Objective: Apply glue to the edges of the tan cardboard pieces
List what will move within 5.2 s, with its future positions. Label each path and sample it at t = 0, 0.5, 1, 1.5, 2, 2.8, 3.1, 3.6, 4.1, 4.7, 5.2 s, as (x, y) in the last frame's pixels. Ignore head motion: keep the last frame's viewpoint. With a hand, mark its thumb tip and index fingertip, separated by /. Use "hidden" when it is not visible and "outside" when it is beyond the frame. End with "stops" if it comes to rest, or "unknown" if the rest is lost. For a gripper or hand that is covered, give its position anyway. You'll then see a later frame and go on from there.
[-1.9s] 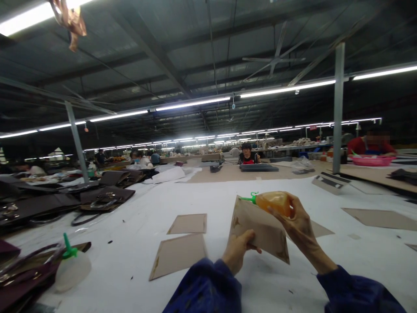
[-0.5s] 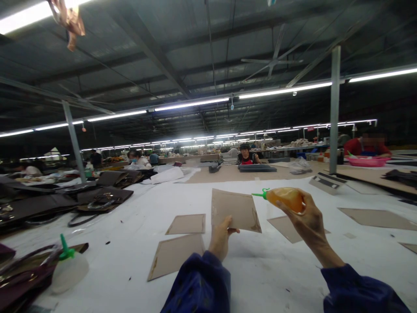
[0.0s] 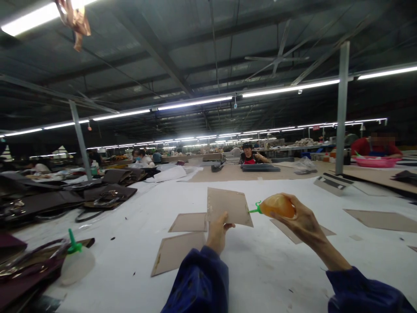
amber glue bottle with green nozzle: (278, 207) (286, 201) (291, 201) (314, 209) (337, 215) (342, 212) (348, 210) (334, 209) (315, 203) (285, 202) (275, 207)
tan cardboard piece: (228, 207) (229, 213) (229, 217) stops
tan cardboard piece: (291, 231) (291, 231) (291, 231) (291, 231) (291, 231) (297, 226) (300, 226) (270, 239) (297, 264) (266, 223) (268, 226)
right hand: (270, 211)/(278, 196) (284, 199)/(284, 194) (290, 198)/(294, 197) (315, 203)/(323, 211) (342, 210)/(348, 221) (348, 207)/(352, 215) (354, 206)/(357, 213) (339, 205)/(343, 210) (319, 199)/(320, 201) (285, 201)/(288, 196) (271, 209)/(278, 198)

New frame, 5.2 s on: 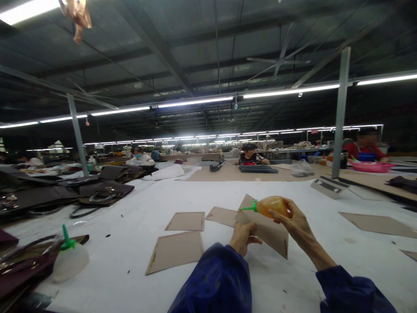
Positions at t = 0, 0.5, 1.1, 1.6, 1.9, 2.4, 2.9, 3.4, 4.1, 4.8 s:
amber glue bottle with green nozzle: (272, 208) (276, 206) (280, 205) (285, 203) (285, 204) (286, 204) (289, 204) (287, 205) (287, 204) (282, 207)
tan cardboard piece: (265, 227) (269, 230) (267, 227) (269, 228) (264, 224) (255, 217) (248, 212) (244, 209) (241, 206) (235, 207)
left hand: (257, 224)/(256, 218) (261, 227)/(259, 222) (259, 225)/(257, 220) (260, 226)/(259, 221) (256, 222)/(255, 219) (250, 217)/(248, 216) (243, 212)/(242, 213) (238, 210)/(237, 210) (235, 208)/(233, 207) (231, 207)/(228, 207)

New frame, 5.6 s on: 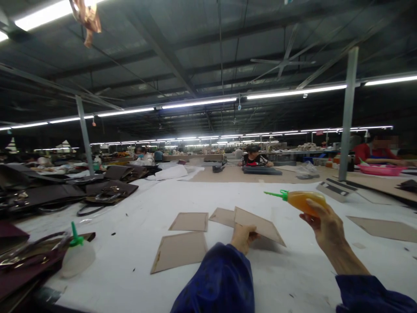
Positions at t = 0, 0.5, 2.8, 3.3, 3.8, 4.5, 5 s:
amber glue bottle with green nozzle: (305, 202) (306, 202) outside outside (303, 193) (304, 208) (288, 209)
tan cardboard piece: (258, 226) (274, 229) (256, 222) stops
tan cardboard piece: outside outside outside (397, 221) (270, 196) (263, 211) (283, 225)
left hand: (255, 227)/(251, 221) (268, 230)/(271, 232) (285, 238)/(282, 235) (290, 238)/(285, 234) (287, 218)/(270, 209) (258, 214)/(260, 215) (275, 222)/(277, 217)
right hand: (306, 199)/(310, 200) (312, 198)/(313, 200) outside outside (305, 185)/(305, 189) (305, 204)/(303, 202) (284, 211)/(290, 198)

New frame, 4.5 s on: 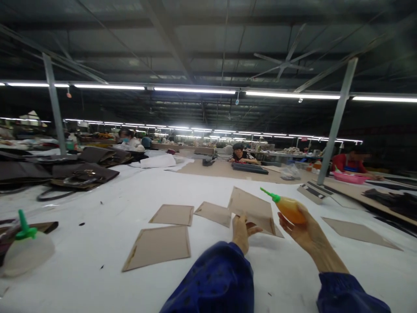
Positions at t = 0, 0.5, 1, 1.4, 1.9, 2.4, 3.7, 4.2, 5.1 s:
amber glue bottle with green nozzle: (291, 210) (277, 209) (283, 208) (293, 206) (297, 206) (300, 206) (307, 208) (296, 210) (312, 215)
tan cardboard piece: (252, 210) (272, 225) (273, 226) (279, 229) (281, 228) (279, 225) (254, 207) (248, 205) (260, 226)
left hand: (245, 212)/(247, 212) (262, 220)/(263, 216) (262, 223)/(266, 220) (269, 227)/(272, 227) (269, 227)/(272, 228) (267, 223)/(268, 223) (244, 207)/(241, 213) (237, 208)/(236, 210) (242, 222)/(242, 221)
right hand: (293, 206)/(291, 203) (274, 212)/(280, 199) (276, 212)/(285, 198) (284, 207)/(296, 195) (290, 206)/(304, 195) (291, 204)/(306, 198) (296, 204)/(312, 200) (284, 210)/(296, 201) (314, 209)/(313, 211)

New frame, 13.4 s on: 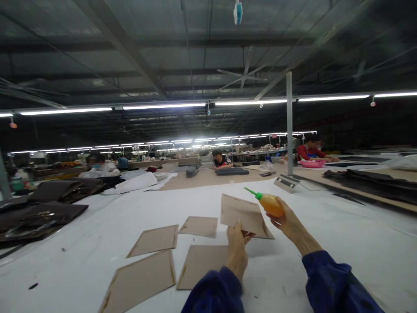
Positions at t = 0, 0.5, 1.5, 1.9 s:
amber glue bottle with green nozzle: (271, 205) (278, 201) (270, 204) (272, 202)
tan cardboard piece: (245, 216) (224, 208) (221, 208) (225, 210)
left hand: (239, 220)/(240, 219) (220, 212)/(219, 213) (215, 213)/(214, 215) (219, 214)/(218, 216)
right hand: (275, 198)/(270, 203) (276, 198)/(280, 195) (265, 206)/(273, 196) (267, 203)/(276, 194)

